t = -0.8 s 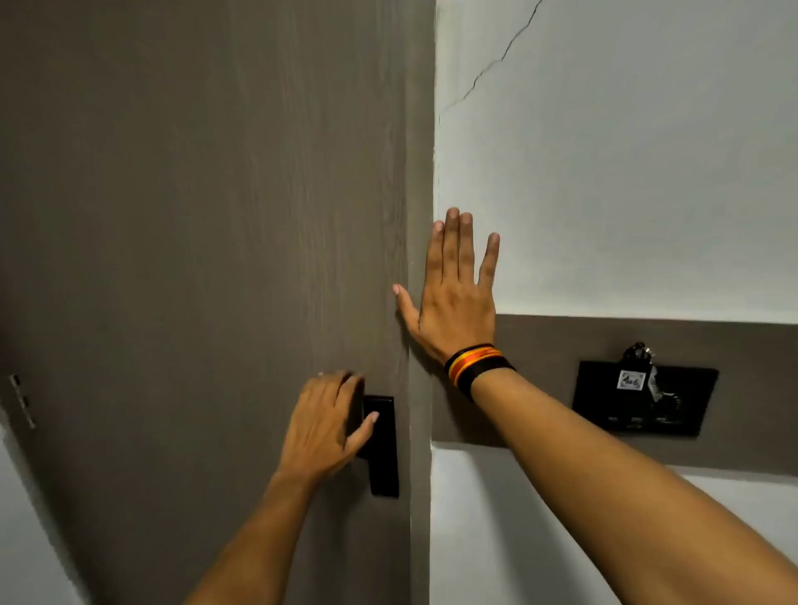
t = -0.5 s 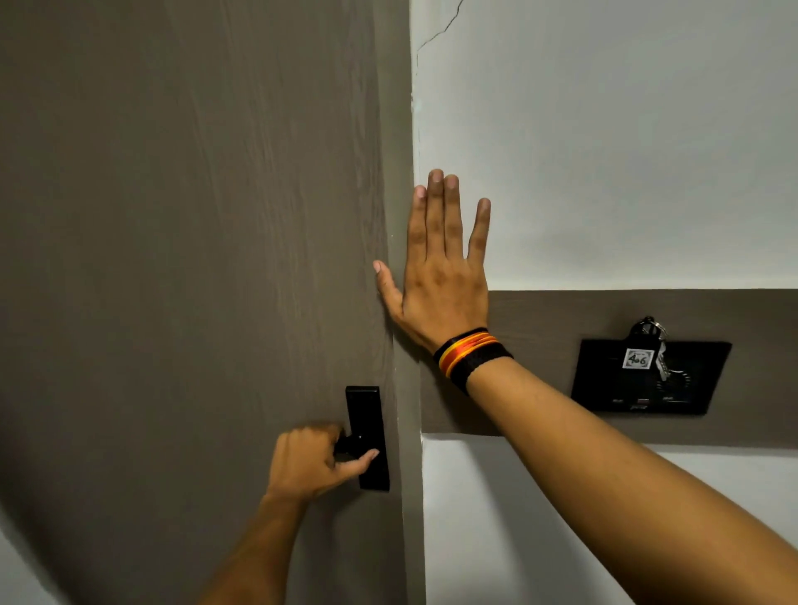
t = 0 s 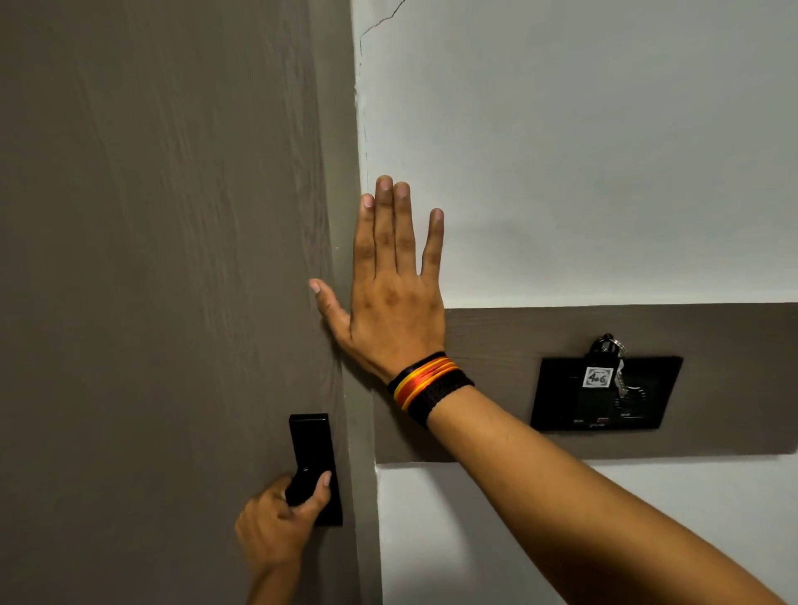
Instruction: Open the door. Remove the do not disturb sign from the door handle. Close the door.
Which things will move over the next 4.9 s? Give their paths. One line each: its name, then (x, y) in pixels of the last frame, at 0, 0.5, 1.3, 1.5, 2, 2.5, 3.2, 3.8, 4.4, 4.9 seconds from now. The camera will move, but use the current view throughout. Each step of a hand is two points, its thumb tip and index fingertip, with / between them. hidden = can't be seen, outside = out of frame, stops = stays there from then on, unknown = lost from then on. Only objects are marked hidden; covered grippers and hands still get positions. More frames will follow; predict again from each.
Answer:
brown wooden door with black lever handle: (168, 299) (112, 301) outside outside hidden hidden outside (69, 451) (136, 404) (149, 371)
white do not disturb sign: hidden hidden hidden outside outside outside outside outside (557, 560) (566, 537)
left hand: (333, 480)/(301, 502) (320, 517)/(276, 576) outside outside unknown
right hand: (319, 271)/(378, 196) (339, 270)/(361, 210) outside outside outside outside outside (517, 499)/(500, 458) (520, 454)/(516, 444) (535, 441)/(528, 429)

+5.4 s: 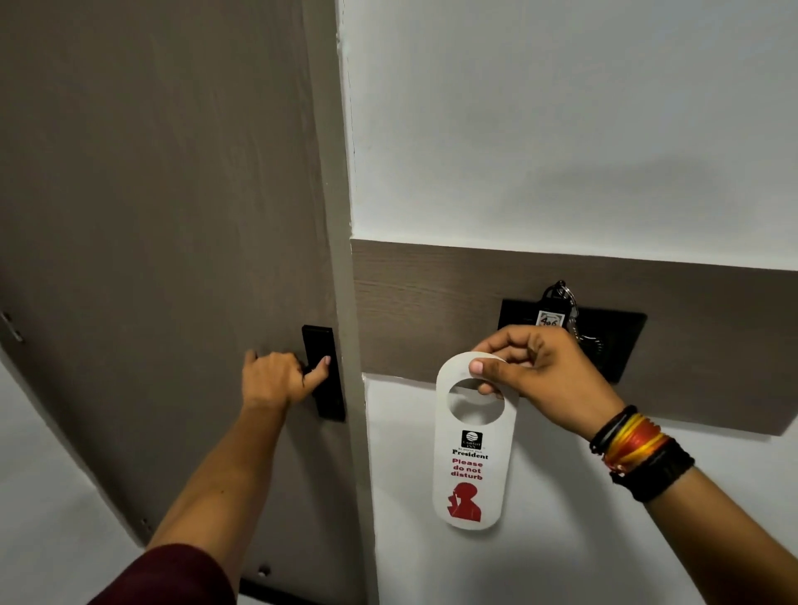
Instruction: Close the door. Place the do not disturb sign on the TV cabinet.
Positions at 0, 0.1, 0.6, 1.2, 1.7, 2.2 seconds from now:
brown wooden door with black lever handle: (187, 281) (179, 289) (142, 307) (142, 307) hidden hidden
white do not disturb sign: (471, 444) (469, 451) (468, 467) (656, 554) outside outside
left hand: (327, 361)/(289, 395) (326, 361)/(285, 401) (429, 460)/(441, 477) (617, 543)/(630, 549) outside outside
right hand: (477, 364)/(475, 359) (475, 368)/(474, 363) (482, 355)/(482, 349) (712, 579)/(702, 574) outside outside

